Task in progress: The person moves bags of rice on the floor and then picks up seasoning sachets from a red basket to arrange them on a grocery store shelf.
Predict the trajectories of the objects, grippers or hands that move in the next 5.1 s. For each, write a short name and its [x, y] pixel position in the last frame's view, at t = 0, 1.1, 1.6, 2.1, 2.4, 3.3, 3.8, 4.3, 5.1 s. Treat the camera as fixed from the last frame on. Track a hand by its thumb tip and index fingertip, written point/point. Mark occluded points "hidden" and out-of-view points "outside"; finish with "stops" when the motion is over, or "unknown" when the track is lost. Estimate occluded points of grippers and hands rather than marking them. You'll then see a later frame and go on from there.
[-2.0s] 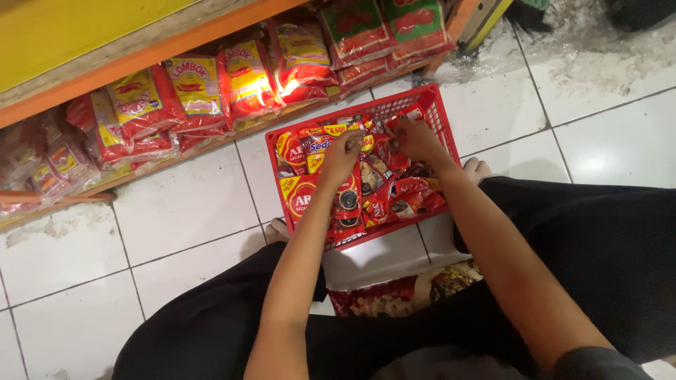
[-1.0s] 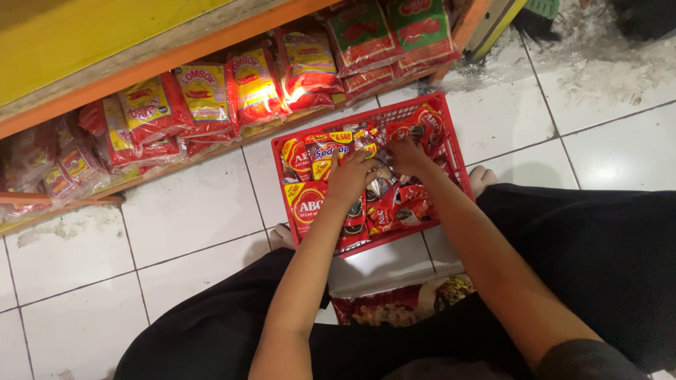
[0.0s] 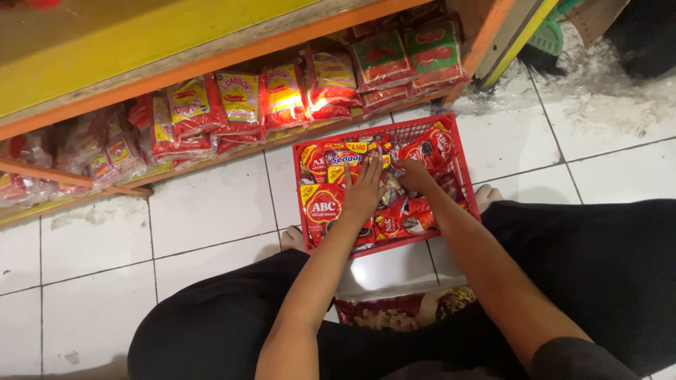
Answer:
dark red Sedaap sachet: hidden [392, 158] [389, 163] [363, 140] [324, 124] [323, 147] [331, 148] [338, 141] [336, 134]
left hand: [388, 186]/[380, 159] [367, 175]/[371, 148] [380, 184]/[380, 158] [346, 130]/[349, 104] [313, 133]/[313, 109] [315, 137]/[320, 128] [324, 133]/[326, 128] [334, 121]/[343, 121] [324, 105]/[333, 98]
right hand: [395, 179]/[395, 165] [398, 150]/[405, 141] [395, 156]/[395, 152] [379, 130]/[374, 120] [353, 127]/[346, 116] [332, 144]/[326, 130] [339, 151]/[338, 131] [344, 162]/[349, 141] [346, 128]/[354, 119]

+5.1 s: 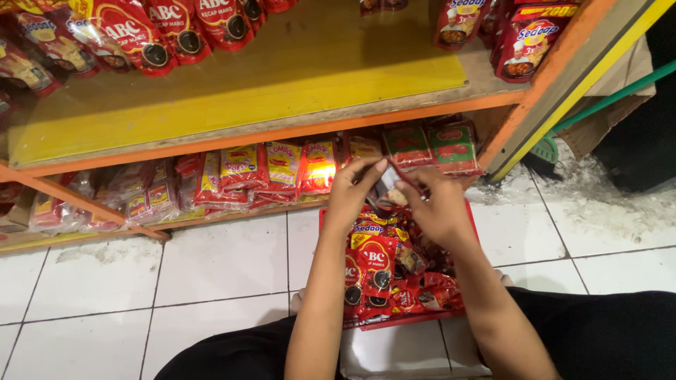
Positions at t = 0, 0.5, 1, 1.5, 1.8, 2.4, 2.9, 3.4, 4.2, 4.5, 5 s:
dark red Sedaap sachet: [388, 187] [401, 160] [371, 163] [397, 188] [393, 199] [439, 63] [460, 35] [467, 18] hidden hidden hidden
left hand: [381, 164]/[385, 161] [372, 164]/[371, 155] [379, 163]/[375, 156] [390, 168]/[387, 160] [391, 173]/[386, 175] [425, 54]/[417, 51] [449, 29]/[442, 32] [446, 48]/[435, 39] [441, 91]/[444, 77] [421, 182]/[416, 169] [424, 244]/[419, 238]
right hand: [399, 182]/[404, 176] [420, 167]/[417, 157] [380, 201]/[391, 154] [407, 175]/[401, 169] [404, 183]/[399, 178] [438, 65]/[440, 60] [465, 46]/[467, 44] [457, 89]/[478, 48] [466, 111]/[463, 103] [436, 173]/[429, 165] [445, 219]/[435, 204]

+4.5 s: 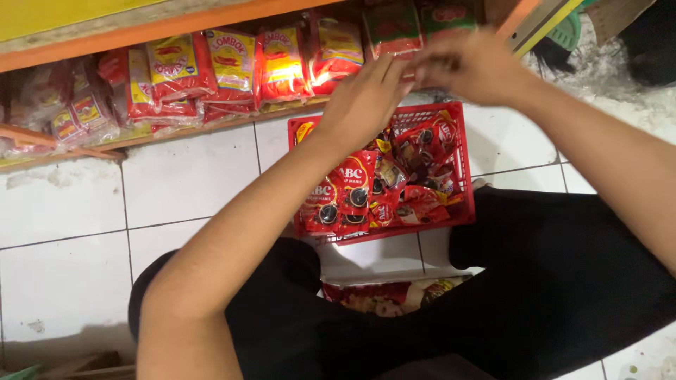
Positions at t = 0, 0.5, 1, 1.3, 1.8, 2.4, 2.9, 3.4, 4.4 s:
dark red Sedaap sachet: hidden [415, 125] [407, 107] [401, 99] [441, 87] [454, 86] [439, 119] [394, 112] hidden
dark red Sedaap sachet: hidden hidden hidden hidden hidden [399, 151] [376, 116] [358, 85] [381, 99]
left hand: [402, 91]/[397, 71] [408, 158]/[404, 151] [390, 124]/[395, 118] [380, 116]/[387, 108] [398, 129]/[400, 119] [413, 169]/[398, 152] [367, 104]/[367, 62] [376, 90]/[354, 40] [350, 75]/[357, 67]
right hand: [424, 76]/[416, 63] [433, 134]/[423, 114] [438, 117]/[433, 92] [418, 93]/[423, 66] [442, 78]/[446, 63] [459, 78]/[469, 65] [449, 112]/[438, 103] [404, 101]/[391, 87] [381, 76]/[391, 46]

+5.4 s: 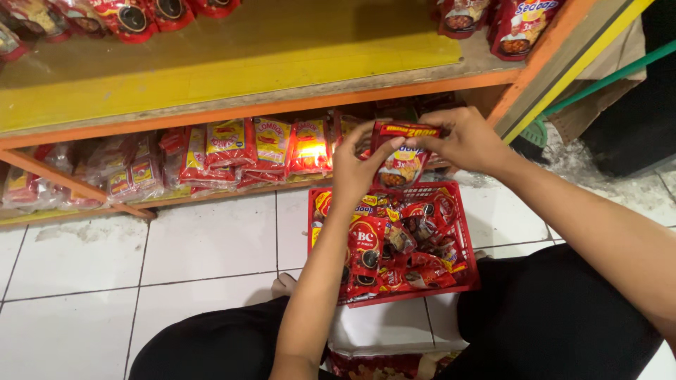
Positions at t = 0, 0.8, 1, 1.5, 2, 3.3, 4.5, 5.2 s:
dark red Sedaap sachet: hidden hidden [456, 59] [460, 25] [458, 15] outside outside outside
dark red Sedaap sachet: [402, 154] [436, 46] [398, 29] [393, 34] [390, 32] [394, 25] [406, 22] [458, 21]
left hand: [397, 141]/[393, 132] [439, 13]/[419, 19] outside/[381, 14] [397, 31]/[383, 34] [389, 48]/[375, 48] [386, 40]/[377, 38] [399, 35]/[388, 36] [450, 34]/[437, 29]
right hand: [410, 145]/[413, 135] [470, 37]/[456, 46] [482, 32]/[472, 30] [458, 37]/[498, 1] [428, 56]/outside [463, 54]/[455, 18] [455, 25]/[470, 12] [467, 66]/[465, 52]

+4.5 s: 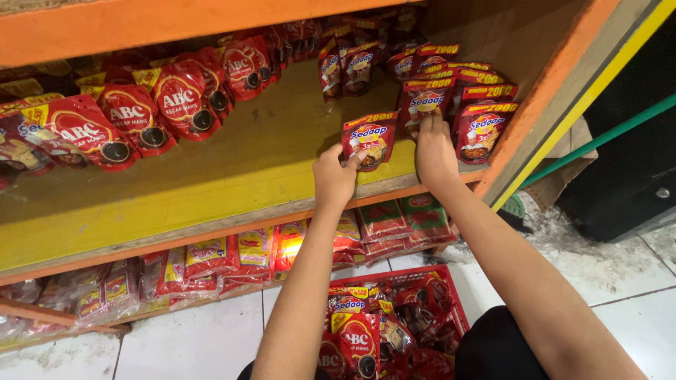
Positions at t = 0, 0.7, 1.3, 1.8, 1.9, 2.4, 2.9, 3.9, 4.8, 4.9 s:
dark red Sedaap sachet: [370, 141] [417, 136] [434, 128] hidden hidden hidden hidden hidden hidden hidden
dark red Sedaap sachet: hidden hidden hidden hidden hidden [401, 303] [371, 287] outside outside outside
left hand: [364, 153]/[354, 152] [411, 147]/[399, 142] [422, 147]/[402, 123] [402, 252]/[400, 243] [391, 278]/[389, 271] [374, 296]/[372, 286] [362, 279]/[360, 268] outside outside outside
right hand: [415, 134]/[427, 124] [430, 183]/[427, 170] [445, 186]/[440, 169] [404, 254]/[406, 240] [397, 260]/[399, 252] [397, 307]/[395, 295] [378, 292]/[372, 270] [237, 347]/[232, 359] outside outside

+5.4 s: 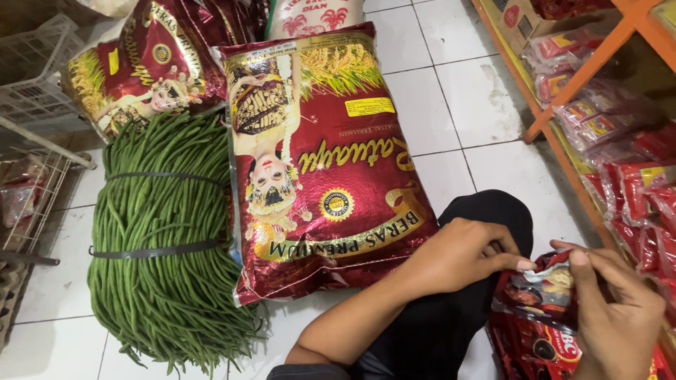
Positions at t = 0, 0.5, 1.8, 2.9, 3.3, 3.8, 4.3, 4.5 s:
dark red Sedaap sachet: [540, 288] [511, 269] [510, 254] [605, 251] outside outside outside outside
left hand: [528, 268]/[511, 260] [496, 236]/[490, 238] [494, 227]/[488, 223] [594, 242]/[594, 227] outside outside outside outside
right hand: [574, 253]/[564, 250] [554, 255]/[544, 241] [554, 265]/[545, 258] [643, 293]/outside outside outside outside outside

